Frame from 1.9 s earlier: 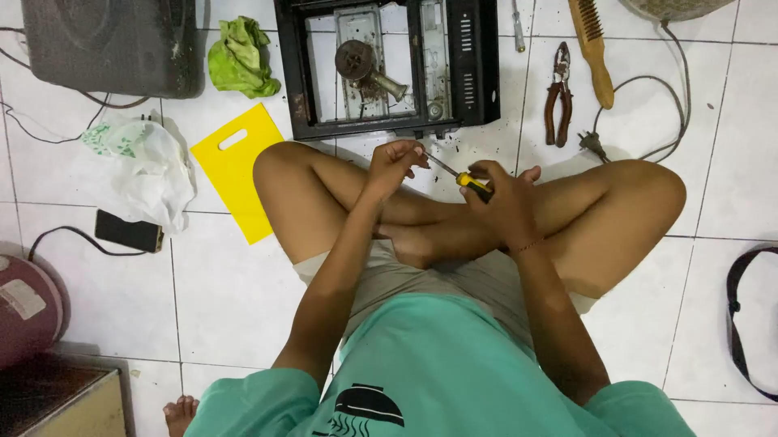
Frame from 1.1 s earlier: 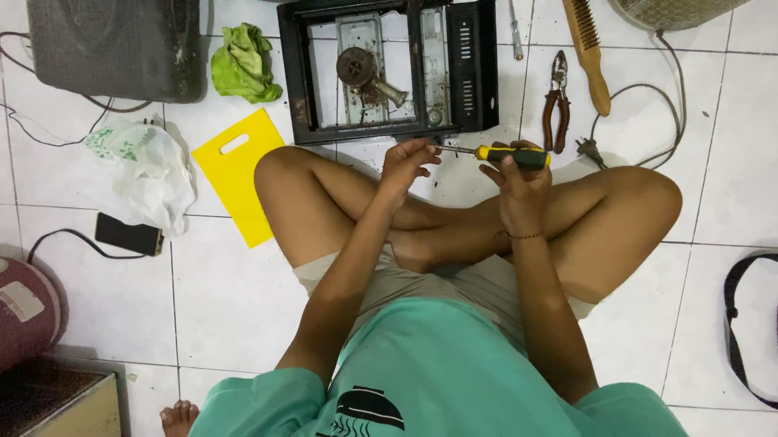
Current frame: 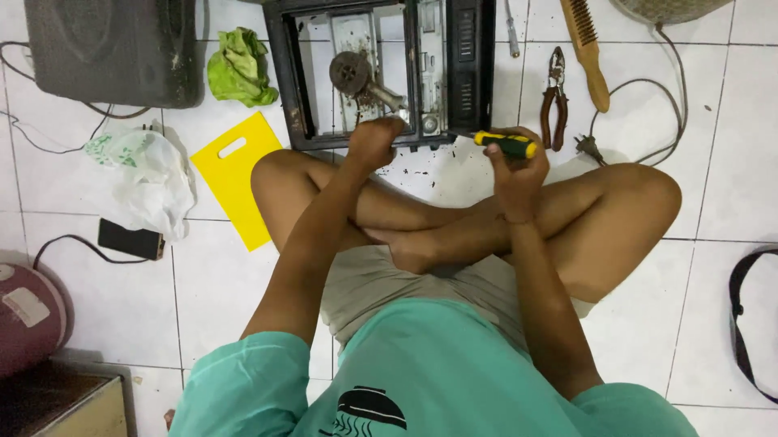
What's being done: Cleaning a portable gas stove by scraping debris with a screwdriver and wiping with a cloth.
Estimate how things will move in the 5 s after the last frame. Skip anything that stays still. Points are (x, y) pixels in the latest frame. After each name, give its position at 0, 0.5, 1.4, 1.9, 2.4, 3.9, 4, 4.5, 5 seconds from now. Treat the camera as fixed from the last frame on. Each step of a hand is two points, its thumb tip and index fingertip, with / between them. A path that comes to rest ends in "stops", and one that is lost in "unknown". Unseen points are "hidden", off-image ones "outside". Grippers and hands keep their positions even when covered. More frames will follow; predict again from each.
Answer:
yellow and dark green screwdriver: (492, 141) (461, 142) (457, 141) (448, 142) (441, 141) (437, 130) (435, 130) (445, 127) (451, 135)
right hand: (494, 140)/(513, 128) (453, 141)/(471, 127) (449, 142)/(462, 129) (440, 146)/(454, 130) (439, 151)/(449, 122) (443, 136)/(434, 114) (433, 137)/(432, 120) (451, 134)/(448, 109) (458, 144)/(470, 123)

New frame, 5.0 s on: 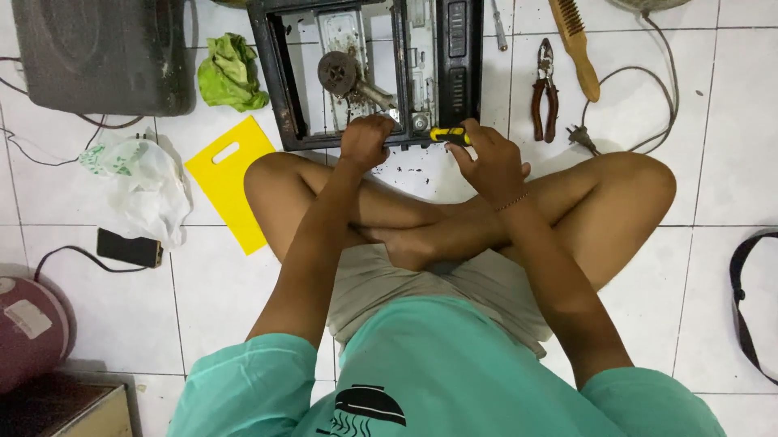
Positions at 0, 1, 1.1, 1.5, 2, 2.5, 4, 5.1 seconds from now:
yellow and dark green screwdriver: (445, 134) (441, 143) (437, 143) (435, 145) (426, 139) (432, 127) (436, 130) (447, 127)
left hand: (384, 146)/(387, 129) (387, 143)/(389, 130) (389, 143)/(392, 129) (387, 144)/(389, 130) (389, 143)/(392, 129) (394, 131)/(397, 120) (398, 121)/(400, 117) (400, 125)/(404, 115)
right hand: (452, 143)/(463, 122) (455, 149)/(455, 144) (448, 147)/(454, 148) (449, 150)/(452, 152) (434, 137)/(440, 150) (449, 133)/(446, 119) (453, 130)/(459, 139) (458, 139)/(468, 146)

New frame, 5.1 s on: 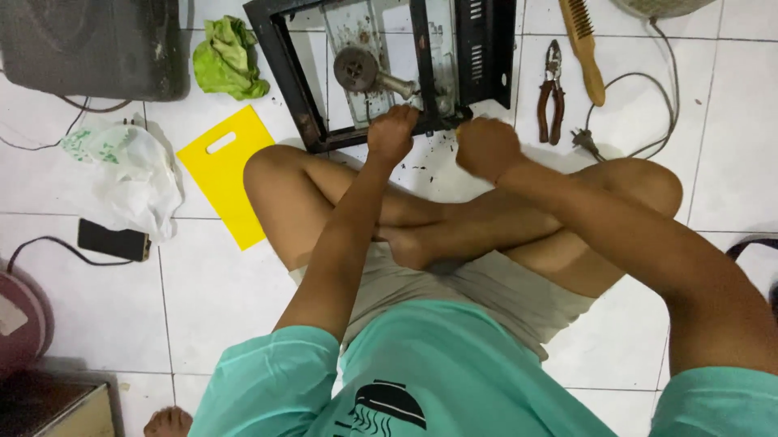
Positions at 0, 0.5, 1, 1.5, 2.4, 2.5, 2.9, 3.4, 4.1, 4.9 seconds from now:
right hand: (468, 141)/(478, 149) (466, 145)/(473, 148) (461, 147)/(472, 150) (464, 142)/(475, 150) (469, 140)/(475, 139) (458, 148)/(467, 150) (474, 147)/(475, 126) (468, 142)/(471, 147) (470, 133)/(473, 151) (457, 152)/(467, 152)

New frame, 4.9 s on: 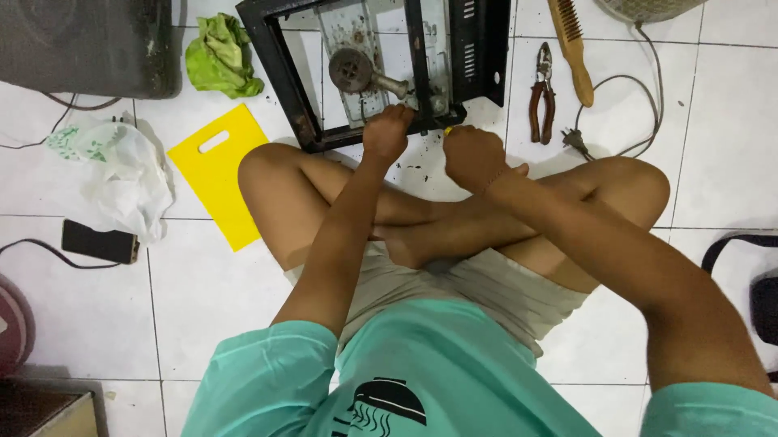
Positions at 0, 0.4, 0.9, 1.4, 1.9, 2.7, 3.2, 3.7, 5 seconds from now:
yellow and dark green screwdriver: (447, 130) (453, 132) (454, 129) (447, 129) (446, 124) (458, 131) (513, 102) stops
left hand: (402, 120)/(405, 115) (400, 121)/(403, 116) (401, 119)/(404, 117) (401, 121)/(403, 120) (400, 120)/(402, 118) (398, 120)/(399, 113) (392, 137)/(399, 121) (391, 139)/(398, 121) (397, 136)/(399, 111)
right hand: (451, 150)/(461, 150) (453, 142)/(469, 137) (461, 129)/(473, 140) (453, 139)/(459, 147) (451, 125)/(457, 136) (464, 137)/(470, 144) (514, 110)/(509, 120) (486, 101)/(487, 90) (434, 136)/(428, 152)

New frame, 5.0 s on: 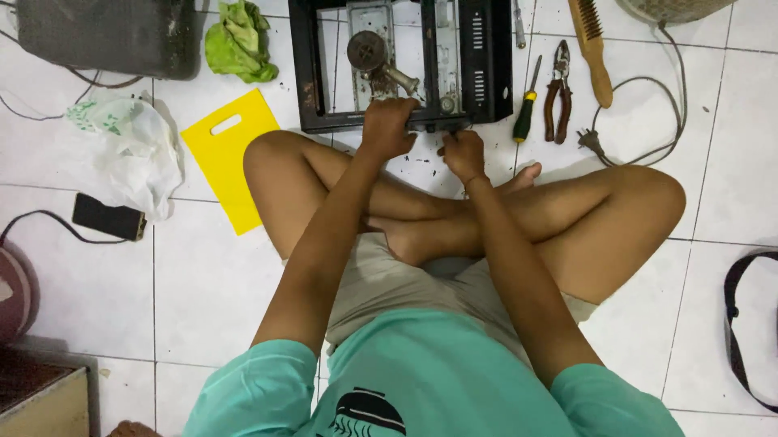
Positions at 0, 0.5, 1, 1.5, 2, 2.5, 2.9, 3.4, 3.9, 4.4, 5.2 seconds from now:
black portable gas stove: (401, 58) (403, 60) (406, 59) (406, 62) (409, 61) (406, 62) (407, 61) (404, 59) (414, 59) stops
left hand: (411, 132)/(415, 107) (414, 135)/(416, 112) (413, 130)/(408, 110) (438, 162)/(432, 149) (453, 207)/(452, 196) (450, 197)/(452, 191) (447, 224)/(451, 220) (444, 212)/(448, 205) (323, 109)/(319, 92) (329, 107)/(323, 85) (328, 105)/(322, 86)
right hand: (449, 134)/(442, 150) (435, 130)/(431, 137) (442, 144)/(439, 139) (457, 133)/(456, 149) (460, 133)/(455, 148) (458, 133)/(454, 148) (457, 132)/(456, 146) (456, 129)/(453, 145) (453, 134)/(459, 143) stops

